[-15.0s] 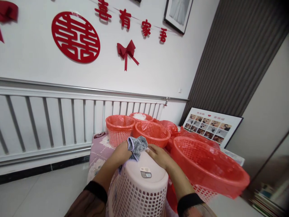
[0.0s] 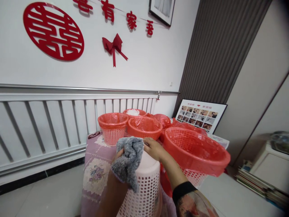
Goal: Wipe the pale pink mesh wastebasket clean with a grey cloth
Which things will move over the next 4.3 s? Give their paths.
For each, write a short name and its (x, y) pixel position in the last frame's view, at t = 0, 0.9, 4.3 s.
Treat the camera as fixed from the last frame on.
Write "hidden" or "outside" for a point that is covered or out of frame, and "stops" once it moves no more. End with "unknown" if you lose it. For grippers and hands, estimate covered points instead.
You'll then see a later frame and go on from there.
pale pink mesh wastebasket: (144, 183) (137, 178) (139, 172)
grey cloth: hidden (134, 137) (114, 168)

